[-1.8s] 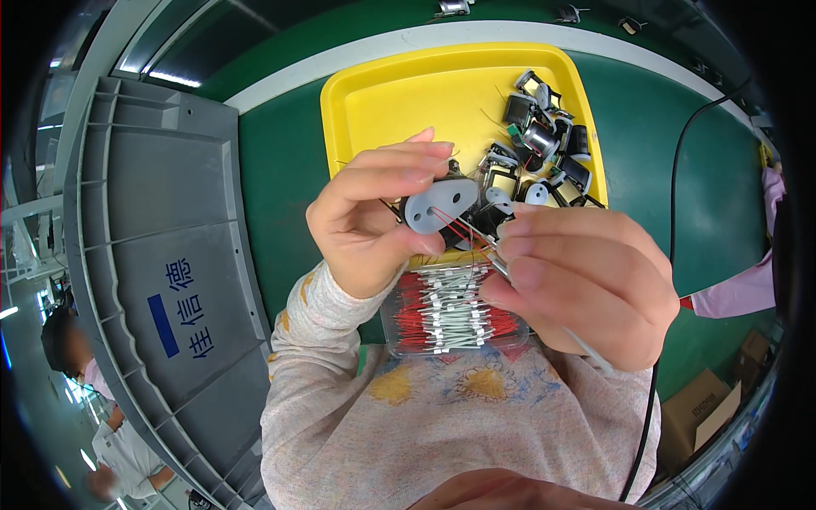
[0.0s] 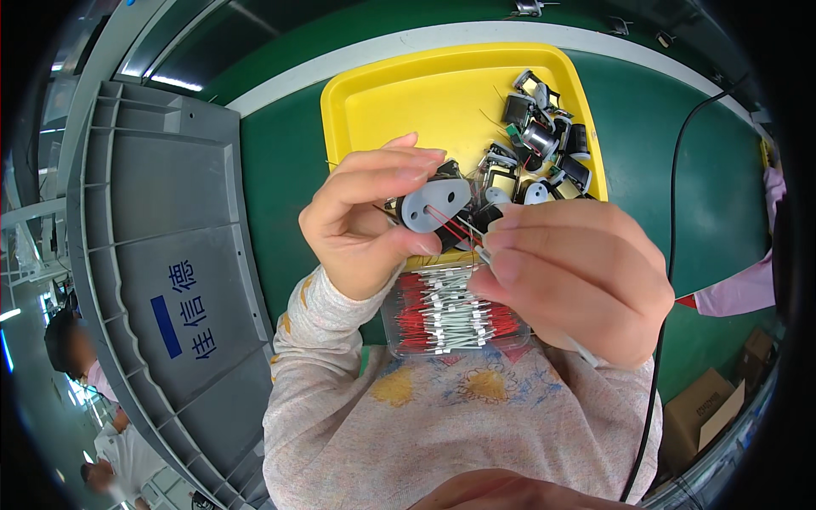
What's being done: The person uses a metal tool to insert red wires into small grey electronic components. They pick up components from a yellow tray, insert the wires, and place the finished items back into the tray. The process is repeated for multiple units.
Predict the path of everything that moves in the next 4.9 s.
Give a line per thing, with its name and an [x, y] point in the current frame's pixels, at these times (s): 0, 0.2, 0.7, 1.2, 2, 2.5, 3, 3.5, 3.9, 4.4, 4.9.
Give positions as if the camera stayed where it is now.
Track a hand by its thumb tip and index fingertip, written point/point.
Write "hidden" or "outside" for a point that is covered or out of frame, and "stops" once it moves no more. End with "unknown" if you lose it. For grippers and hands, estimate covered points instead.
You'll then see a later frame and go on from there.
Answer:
black component with grey oval cap: [433, 205] [436, 208] [436, 209] [432, 211] [423, 206] [374, 122] [393, 96] [463, 182] [446, 199] [448, 175] [450, 200]
metal probe with red wires: [490, 259] [492, 256] [495, 254] [488, 258] [507, 218] [563, 83] [570, 81] [531, 152] [553, 153] [512, 166] [611, 218]
left hand: [449, 263]/[412, 174] [450, 265]/[418, 179] [449, 266]/[416, 180] [443, 273]/[409, 178] [431, 229]/[407, 188] [359, 133]/[359, 103] [388, 114]/[377, 98] [453, 220]/[463, 132] [467, 220]/[433, 155] [456, 222]/[423, 129] [458, 223]/[453, 159]
right hand: [474, 273]/[511, 262] [481, 270]/[520, 258] [487, 271]/[521, 255] [476, 272]/[509, 263] [490, 229]/[480, 202] [561, 86]/[559, 64] [581, 78]/[554, 57] [556, 134]/[513, 128] [574, 150]/[538, 127] [530, 149]/[500, 143] [573, 256]/[622, 186]

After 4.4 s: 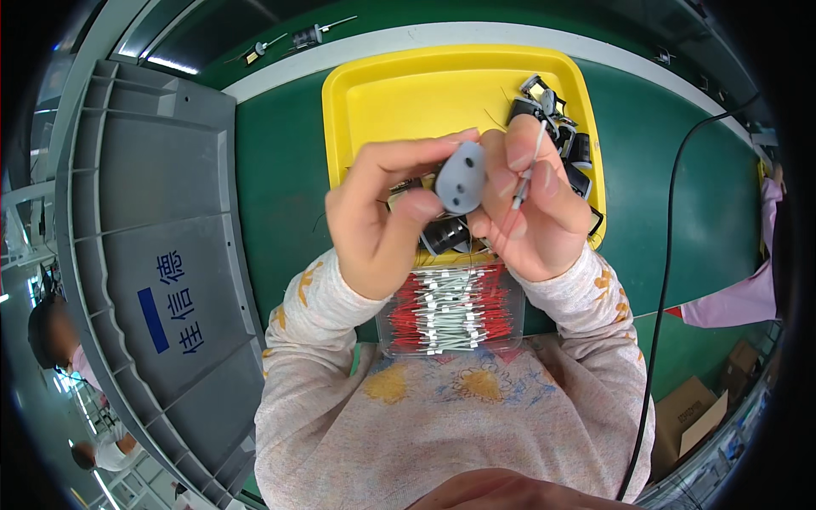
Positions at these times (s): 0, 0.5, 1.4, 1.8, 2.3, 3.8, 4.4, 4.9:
black component with grey oval cap: [459, 178] [460, 205] [452, 193] [453, 191] [444, 194] [443, 207] [441, 205] [443, 213]
metal probe with red wires: [527, 176] [627, 240] [549, 265] [532, 257] [526, 261] [514, 267] [514, 259] [515, 267]
left hand: [465, 228]/[436, 129] [465, 228]/[466, 163] [448, 208]/[451, 153] [450, 208]/[451, 151] [448, 214]/[439, 149] [454, 239]/[437, 159] [449, 232]/[434, 162] [453, 242]/[439, 166]
right hand: [546, 161]/[517, 151] [587, 274]/[638, 209] [510, 279]/[578, 253] [498, 269]/[560, 247] [494, 272]/[558, 259] [498, 284]/[547, 274] [500, 277]/[551, 264] [498, 289]/[553, 282]

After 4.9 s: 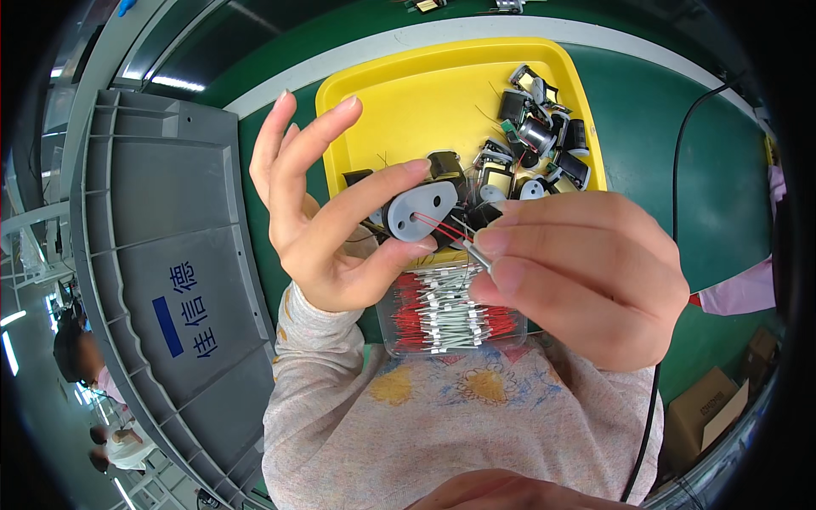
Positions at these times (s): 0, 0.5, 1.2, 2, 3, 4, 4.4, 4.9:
black component with grey oval cap: [420, 210] [423, 214] [420, 218] hidden [407, 232] [394, 202] [406, 163] [398, 142]
metal probe with red wires: [482, 259] [485, 261] [481, 264] [477, 275] [453, 224] [440, 191] [440, 120] [428, 96]
right hand: [473, 283]/[514, 271] [480, 284]/[522, 270] [477, 292]/[516, 273] [472, 297]/[507, 289] [481, 232]/[479, 208] [467, 197]/[450, 188] [449, 139]/[444, 120] [443, 128]/[443, 116]

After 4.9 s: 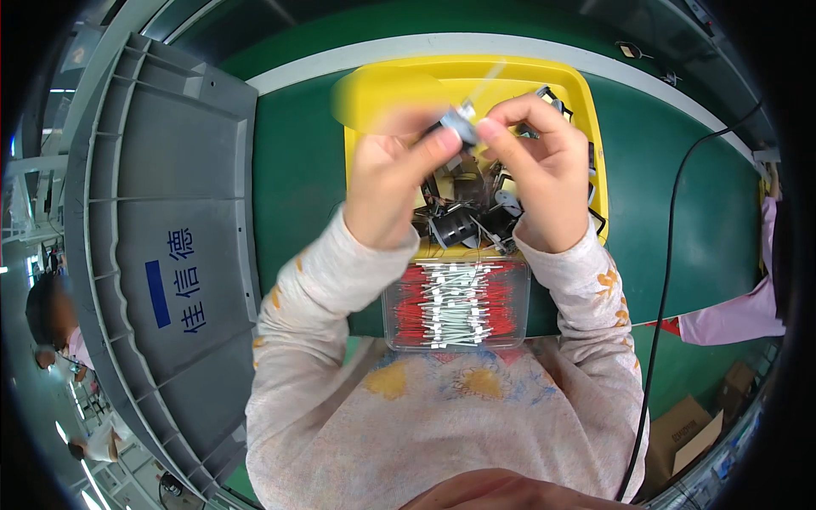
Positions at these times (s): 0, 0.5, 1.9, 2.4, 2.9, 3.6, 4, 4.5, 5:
black component with grey oval cap: [453, 130] [359, 26] hidden hidden [430, 57] hidden hidden hidden hidden
metal probe with red wires: [472, 98] [370, 19] hidden hidden hidden hidden hidden hidden hidden
black component with grey oval cap: hidden hidden [460, 176] [413, 170] [436, 202] [433, 203] [430, 201] stops
metal probe with red wires: hidden hidden hidden [498, 281] [565, 224] [500, 234] [484, 244] [464, 242] [466, 235]
left hand: [453, 137]/[441, 110] [361, 29]/[348, 20] [452, 174]/[453, 117] [424, 195]/[400, 130] [450, 226]/[429, 175] [409, 218]/[407, 176] [405, 210]/[404, 174] stops
right hand: [483, 129]/[483, 118] [640, 405]/[515, 399] [464, 304]/[454, 291] [491, 289]/[492, 269] [531, 256]/[575, 189] [475, 249]/[508, 214] [468, 255]/[496, 234] [462, 254]/[487, 238] [466, 249]/[493, 234]

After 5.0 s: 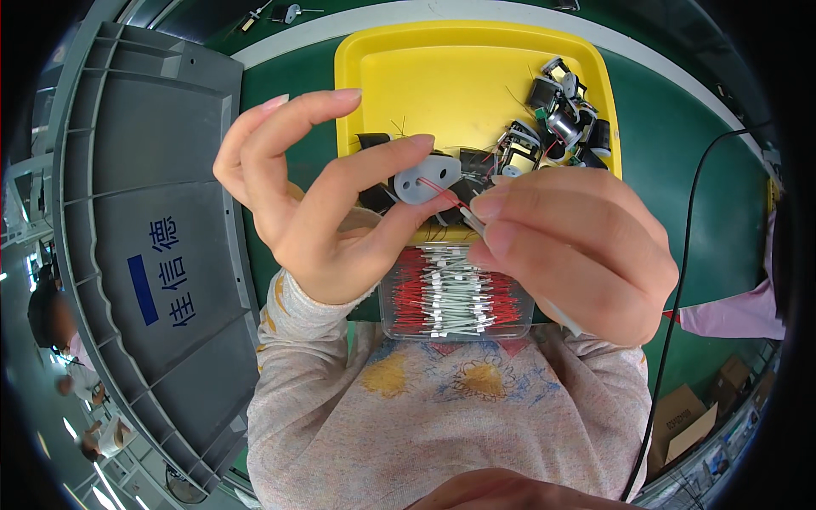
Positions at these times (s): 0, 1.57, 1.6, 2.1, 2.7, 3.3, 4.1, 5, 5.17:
metal probe with red wires: [477, 226] [476, 226] [476, 226] [472, 220] [467, 211] [462, 216] [468, 218] [479, 239] [481, 239]
left hand: [408, 194]/[395, 145] [393, 190]/[398, 150] [393, 192]/[397, 150] [416, 188]/[397, 152] [397, 188]/[393, 143] [395, 188]/[390, 144] [386, 194]/[391, 150] [407, 200]/[389, 154] [407, 201]/[393, 155]
right hand: [475, 240]/[513, 230] [486, 244]/[507, 223] [486, 247]/[506, 225] [490, 257]/[503, 225] [488, 249]/[492, 217] [489, 251]/[493, 226] [495, 254]/[499, 229] [478, 254]/[509, 239] [481, 253]/[510, 238]

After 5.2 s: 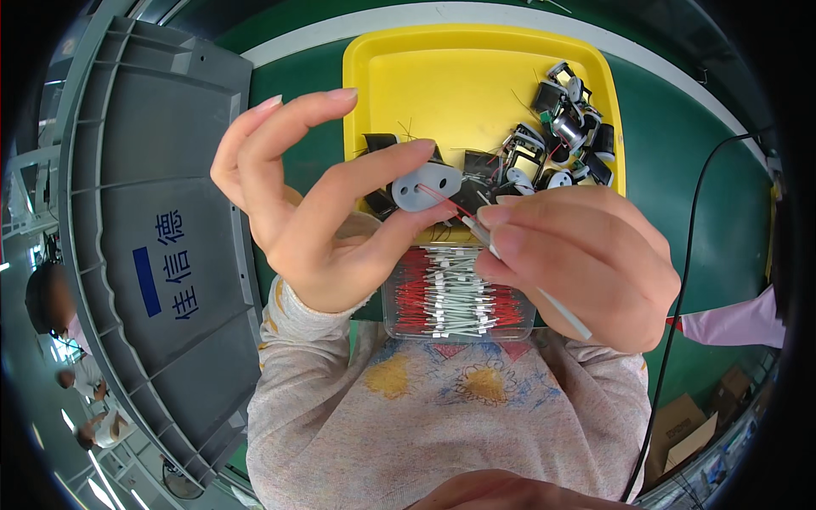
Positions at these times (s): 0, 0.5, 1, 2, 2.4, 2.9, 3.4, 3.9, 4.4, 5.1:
black component with grey oval cap: [426, 186] [420, 185] [418, 180] [461, 215] [488, 210] [457, 171] [443, 185] [441, 182] [428, 171] [425, 170]
metal probe with red wires: [483, 235] [494, 236] [475, 242] [551, 158] [569, 139] [593, 211] [539, 224] [520, 221] [490, 228] [474, 218]
left hand: [412, 199]/[399, 152] [392, 199]/[392, 150] [412, 189]/[394, 147] [470, 272]/[481, 200] [488, 267]/[497, 200] [461, 204]/[446, 145] [455, 201]/[435, 159] [452, 192]/[433, 154] [406, 176]/[406, 144] [404, 179]/[403, 140]
right hand: [483, 250]/[512, 232] [483, 248]/[516, 216] [476, 254]/[497, 234] [528, 163]/[539, 143] [552, 151]/[560, 129] [544, 221]/[594, 196] [502, 235]/[549, 199] [505, 226]/[537, 207] [483, 239]/[507, 217] [481, 240]/[498, 218]

